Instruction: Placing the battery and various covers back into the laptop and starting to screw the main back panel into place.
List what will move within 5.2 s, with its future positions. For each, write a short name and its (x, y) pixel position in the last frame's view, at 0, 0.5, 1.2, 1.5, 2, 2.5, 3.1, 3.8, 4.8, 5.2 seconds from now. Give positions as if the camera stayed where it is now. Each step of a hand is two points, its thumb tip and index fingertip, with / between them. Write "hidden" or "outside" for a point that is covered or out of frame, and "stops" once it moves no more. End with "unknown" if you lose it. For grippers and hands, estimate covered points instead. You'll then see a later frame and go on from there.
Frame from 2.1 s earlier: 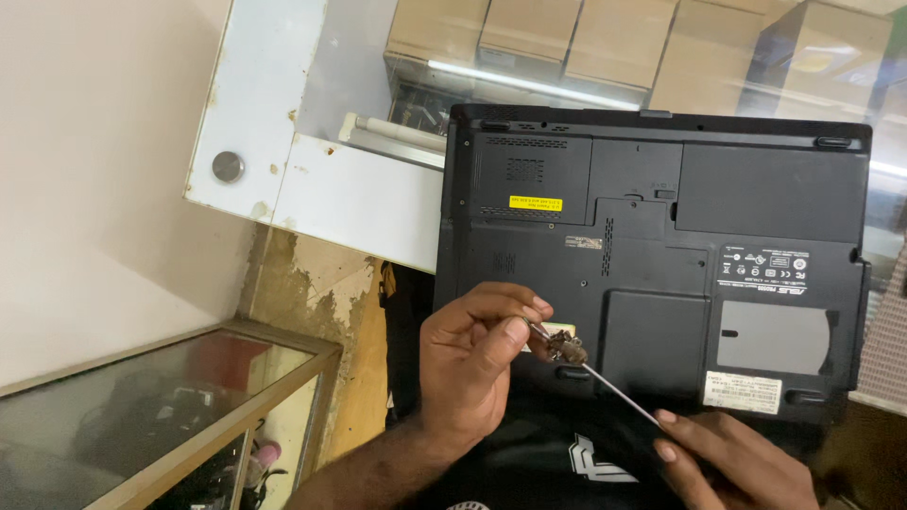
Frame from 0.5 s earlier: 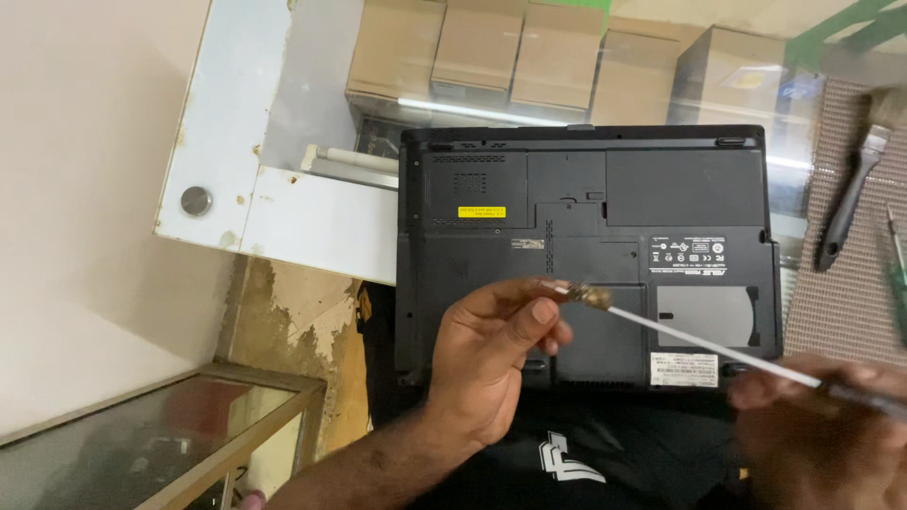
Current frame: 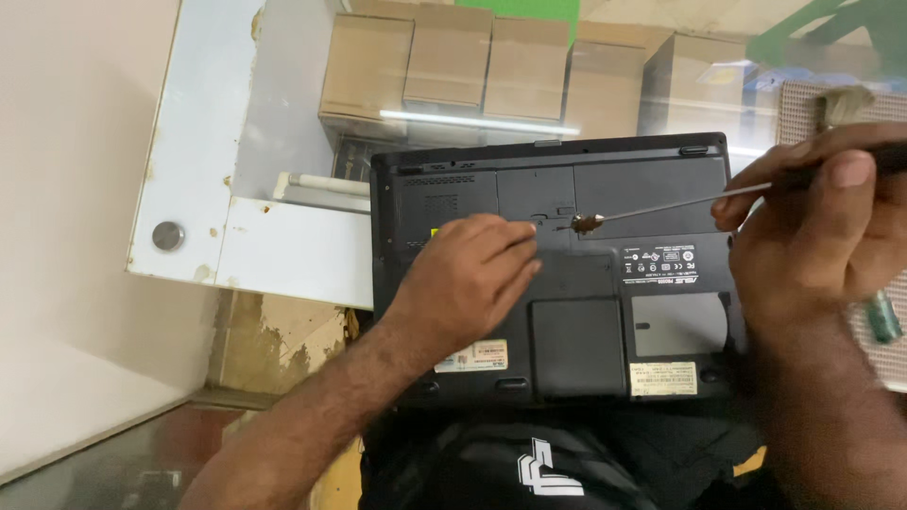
long screwdriver with black and blue handle and a magnet holding screws: (772, 186) (725, 192) (692, 193) (685, 188) (618, 173) (616, 203) (621, 178) (617, 187) (620, 169) (623, 162)
left hand: (533, 268)/(537, 241) (536, 269)/(534, 251) (536, 268)/(534, 251) (536, 268)/(536, 248) (580, 229)/(583, 195) (569, 228)/(587, 205) (580, 229)/(594, 196) (570, 221)/(596, 204) (569, 217)/(588, 197) (567, 215)/(587, 201)
right hand: (843, 157)/(798, 157) (775, 171)/(752, 174) (717, 175)/(711, 165) (656, 169)/(674, 169) (565, 157)/(629, 166) (674, 219)/(688, 77) (662, 151)/(688, 66) (644, 150)/(665, 66) unknown

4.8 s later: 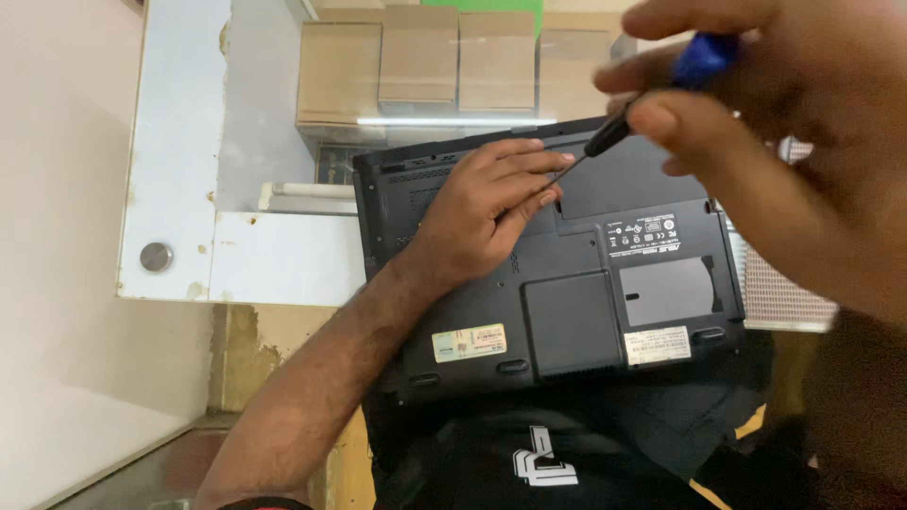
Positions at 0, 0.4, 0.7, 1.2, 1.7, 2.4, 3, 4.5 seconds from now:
long screwdriver with black and blue handle and a magnet holding screws: (597, 144) (599, 138) (603, 144) (593, 150) (620, 152) (621, 138) (628, 164) (585, 156)
left hand: (553, 196)/(569, 175) (550, 195)/(568, 180) (552, 196)/(573, 185) (549, 199)/(559, 188) (552, 199)/(563, 182) (549, 198)/(563, 179) (551, 211)/(568, 195) (552, 202)/(567, 193)

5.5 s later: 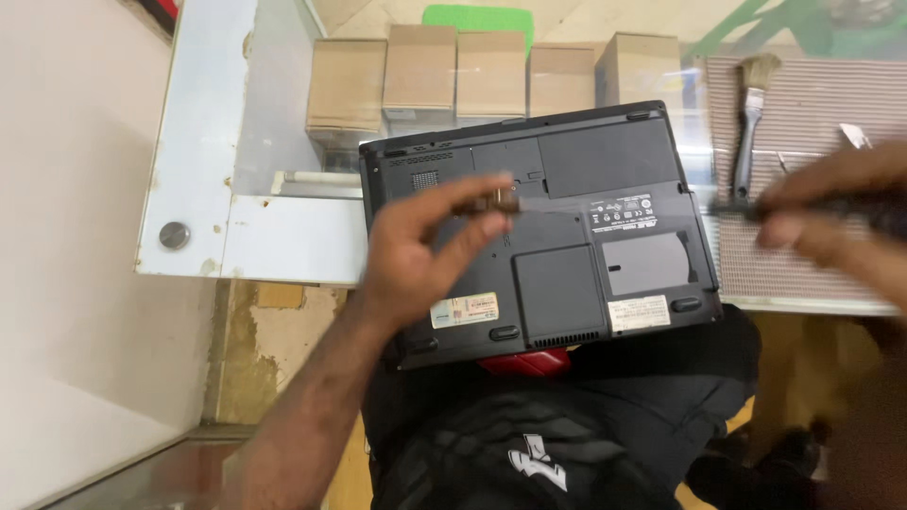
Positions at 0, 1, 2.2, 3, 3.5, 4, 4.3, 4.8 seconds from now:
long screwdriver with black and blue handle and a magnet holding screws: (701, 210) (633, 323) (619, 337) (650, 349) (737, 337) (785, 331) (780, 295) (743, 230)
left hand: (501, 226)/(508, 181) (521, 290)/(503, 256) (480, 284)/(480, 276) (503, 281)/(505, 272) (540, 276)/(539, 260) (581, 272)/(568, 223) (597, 292)/(574, 237) (597, 284)/(577, 235)
right hand: (756, 229)/(760, 197) (631, 358)/(632, 333) (620, 363)/(611, 350) (691, 395)/(671, 364) (849, 400)/(805, 356) (844, 333)/(853, 351) (763, 296)/(796, 305) (799, 221)/(773, 232)

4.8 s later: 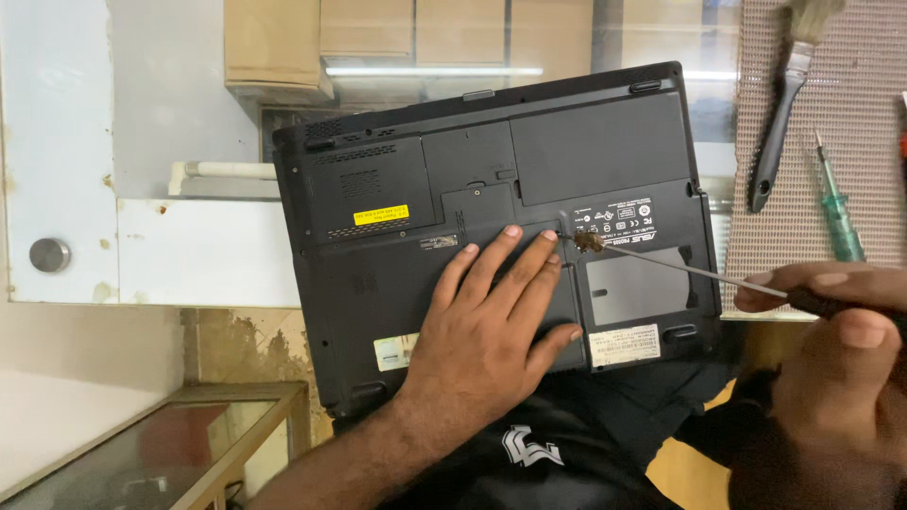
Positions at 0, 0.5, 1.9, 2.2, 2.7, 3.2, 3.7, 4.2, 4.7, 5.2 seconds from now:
long screwdriver with black and blue handle and a magnet holding screws: (779, 293) (763, 288) (814, 297) (815, 294) (803, 323) (814, 264) (768, 229) (755, 226) (753, 223) (746, 213)
left hand: (578, 329)/(557, 260) (576, 323)/(558, 262) (559, 290)/(561, 265) (555, 293)/(557, 282) (550, 288)/(551, 284) (573, 301)/(553, 256) (573, 298)/(552, 256) (574, 297)/(552, 257) (572, 298)/(553, 256) (611, 282)/(599, 211)
right hand: (871, 312)/(818, 291) (826, 289)/(796, 280) outside/(873, 271) outside/(866, 275) (895, 320)/(841, 302) outside/(848, 250) (812, 194)/(795, 202) (800, 188)/(778, 198) (719, 208)/(742, 197) (673, 199)/(725, 192)

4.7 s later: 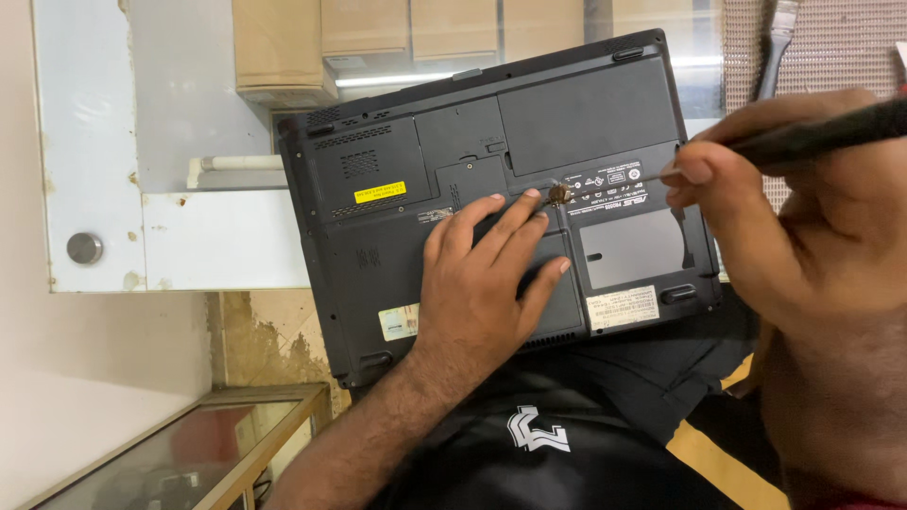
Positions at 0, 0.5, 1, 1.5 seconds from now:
long screwdriver with black and blue handle and a magnet holding screws: (716, 159) (707, 150) (684, 159) (685, 144)
left hand: (562, 261)/(543, 222) (590, 232)/(576, 166) (596, 202)/(611, 182) (588, 202)/(607, 183)
right hand: (682, 147)/(704, 136) (638, 142)/(688, 133) (759, 160)/(772, 36) (773, 114)/(758, 36)

